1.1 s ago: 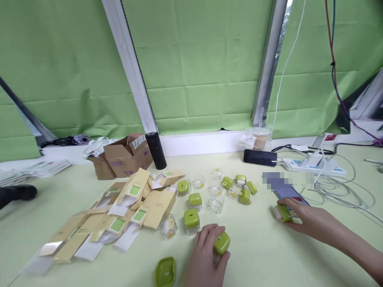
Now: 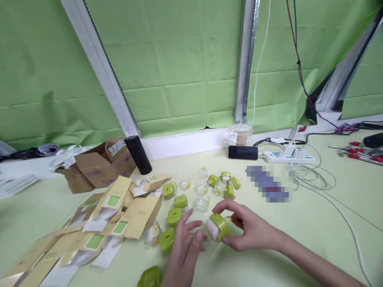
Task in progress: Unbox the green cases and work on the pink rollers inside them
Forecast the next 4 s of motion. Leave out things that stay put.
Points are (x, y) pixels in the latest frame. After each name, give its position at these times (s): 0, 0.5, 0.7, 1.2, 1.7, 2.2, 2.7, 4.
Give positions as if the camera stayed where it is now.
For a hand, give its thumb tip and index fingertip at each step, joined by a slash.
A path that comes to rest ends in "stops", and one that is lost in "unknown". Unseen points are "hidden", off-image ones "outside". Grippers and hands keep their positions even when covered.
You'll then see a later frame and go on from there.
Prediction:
green case lid: (220, 226) (210, 220) (212, 224) (212, 230) (218, 221) (208, 225) (203, 222) (204, 224)
pale pink roller: (212, 230) (209, 227) (211, 233) (213, 239) (210, 241) (205, 245) (197, 237) (200, 246)
thin metal tool with red grip: hidden hidden hidden hidden hidden hidden (245, 216) (229, 225)
clear plastic case base: (185, 257) (171, 252) stops
left hand: (195, 228)/(193, 212) (217, 218)/(214, 219) (218, 223)/(215, 225) (218, 232)/(216, 226) (221, 255)/(210, 214) (212, 227)/(214, 224) (211, 229)/(211, 223) (201, 223)/(209, 229)
right hand: (228, 240)/(214, 214) (223, 232)/(215, 221) (225, 235)/(214, 218) (227, 239)/(212, 225) (225, 217)/(218, 211) (220, 221)/(217, 215) (250, 194)/(237, 215) (227, 210)/(228, 232)

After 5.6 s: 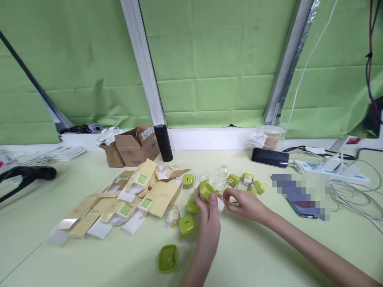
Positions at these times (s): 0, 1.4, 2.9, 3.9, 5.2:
green case lid: (206, 191) (222, 212) (218, 195) stops
green case lid: (252, 190) (253, 192) (225, 222) (228, 230) (230, 215)
pale pink roller: hidden hidden (228, 236) (229, 247) (237, 230)
left hand: (212, 193)/(202, 185) (221, 223)/(227, 203) (226, 219)/(227, 226) (221, 227)/(233, 244) (234, 222)/(228, 211)
right hand: (230, 204)/(226, 203) (253, 194)/(249, 193) (255, 217)/(256, 239) (260, 266)/(237, 245) (244, 216)/(232, 215)

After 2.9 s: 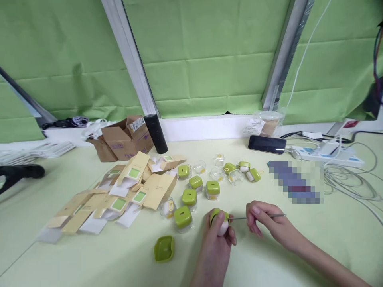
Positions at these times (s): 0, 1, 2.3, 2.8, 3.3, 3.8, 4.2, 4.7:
green case lid: (218, 216) (223, 225) (223, 207) (214, 202) (230, 208) (231, 217) (221, 213) (218, 205)
pale pink roller: (223, 228) (224, 238) (232, 220) (229, 231) stops
thin metal tool with red grip: (257, 217) hidden (254, 214) (262, 217) (254, 221) (255, 229) (270, 233) hidden
small yellow loop strap: hidden hidden hidden hidden hidden hidden (238, 206) (239, 178)
left hand: (221, 211)/(222, 217) (216, 219)/(228, 233) (230, 212)/(223, 201) (214, 201)/(214, 195) (229, 214)/(225, 198) (241, 227)/(230, 212) (227, 213)/(219, 203) (224, 209)/(217, 196)
right hand: (250, 207)/(251, 228) (255, 255)/(232, 237) (239, 206)/(228, 205) (244, 211)/(235, 207) (238, 216)/(230, 212) (237, 223)/(235, 222) (249, 210)/(246, 212) (247, 185)/(244, 186)

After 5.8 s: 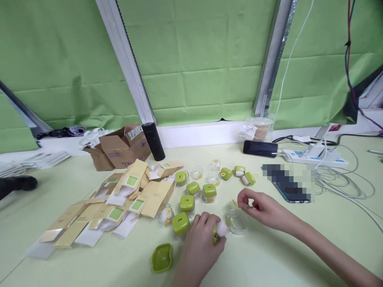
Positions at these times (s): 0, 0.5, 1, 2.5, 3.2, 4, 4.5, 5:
green case lid: (215, 233) (221, 224) (238, 216) (235, 192) stops
green case lid: (250, 179) (250, 179) (250, 179) (229, 218) (211, 228) (213, 230) (215, 227) (206, 206)
pale pink roller: (221, 229) (231, 216) hidden hidden hidden hidden hidden hidden
pale pink roller: (245, 181) (245, 181) (245, 181) (224, 226) (211, 239) (214, 241) (216, 233) (203, 211)
thin metal tool with red grip: hidden hidden hidden hidden (258, 243) (245, 262) (228, 233) (249, 235)
clear plastic case base: (237, 222) (237, 222) (243, 226) (233, 200) stops
left hand: (220, 240)/(222, 226) (228, 226)/(229, 213) (241, 224)/(244, 205) (223, 208)/(225, 215) (201, 219)/(210, 223) (210, 226)/(220, 243) (220, 234)/(223, 238) (223, 227)/(234, 246)
right hand: (243, 208)/(240, 208) (248, 213)/(238, 208) (247, 233)/(233, 211) (271, 172)/(274, 179) (249, 240)/(247, 255) (234, 262)/(222, 265) (241, 248)/(225, 240) (241, 235)/(230, 236)

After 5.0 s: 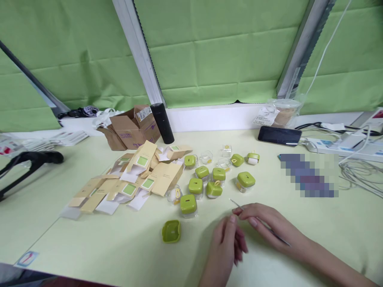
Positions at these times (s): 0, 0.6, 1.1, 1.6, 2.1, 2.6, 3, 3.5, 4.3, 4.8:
green case lid: (214, 189) (220, 197) (227, 199) (226, 206) (227, 208) (227, 206) (228, 204) (229, 196) (240, 207) (240, 202)
pale pink roller: (211, 194) (218, 201) (227, 209) (225, 216) (230, 218) (231, 218) (232, 214) (233, 209) (232, 219) (227, 210)
thin metal tool with red grip: (260, 222) (278, 212) (270, 217) (260, 232) (242, 221) (240, 216) (244, 213) (268, 212) (265, 203) (267, 205)
left hand: (232, 211)/(241, 229) (225, 207)/(232, 196) (223, 198)/(226, 195) (220, 202)/(229, 205) (224, 207)/(229, 215) (230, 207)/(231, 215) (234, 211)/(229, 204) (240, 216)/(227, 193) (233, 194)/(236, 202) (245, 209)/(239, 199)
right hand: (251, 220)/(239, 220) (264, 206)/(251, 205) (254, 213)/(250, 215) (246, 229)/(239, 227) (247, 230)/(238, 226) (251, 232)/(235, 212) (251, 225)/(243, 226) (255, 201)/(250, 203) (243, 199)/(241, 200) (245, 203)/(246, 209)

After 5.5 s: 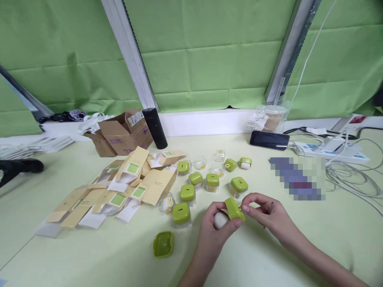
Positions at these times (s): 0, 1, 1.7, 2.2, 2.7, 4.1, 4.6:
green case lid: (235, 210) (244, 222) (249, 144) (241, 154) (222, 163) (213, 168) (213, 168)
green case lid with yellow loop: (230, 165) (230, 165) (230, 165) (230, 165) (230, 165) (230, 165) (230, 146)
pale pink roller: (221, 221) (230, 230) (214, 160) (216, 165) hidden hidden hidden
thin metal tool with red grip: (266, 217) hidden (263, 163) hidden hidden hidden hidden
left hand: (240, 219)/(232, 213) (238, 228)/(244, 225) (213, 151)/(215, 152) (221, 163)/(221, 161) (214, 162)/(213, 157) unknown
right hand: (241, 207)/(243, 212) (238, 209)/(241, 214) (246, 144)/(239, 145) (239, 157)/(237, 148) (227, 167)/(214, 158) (218, 154)/(218, 151) (230, 151)/(229, 147)

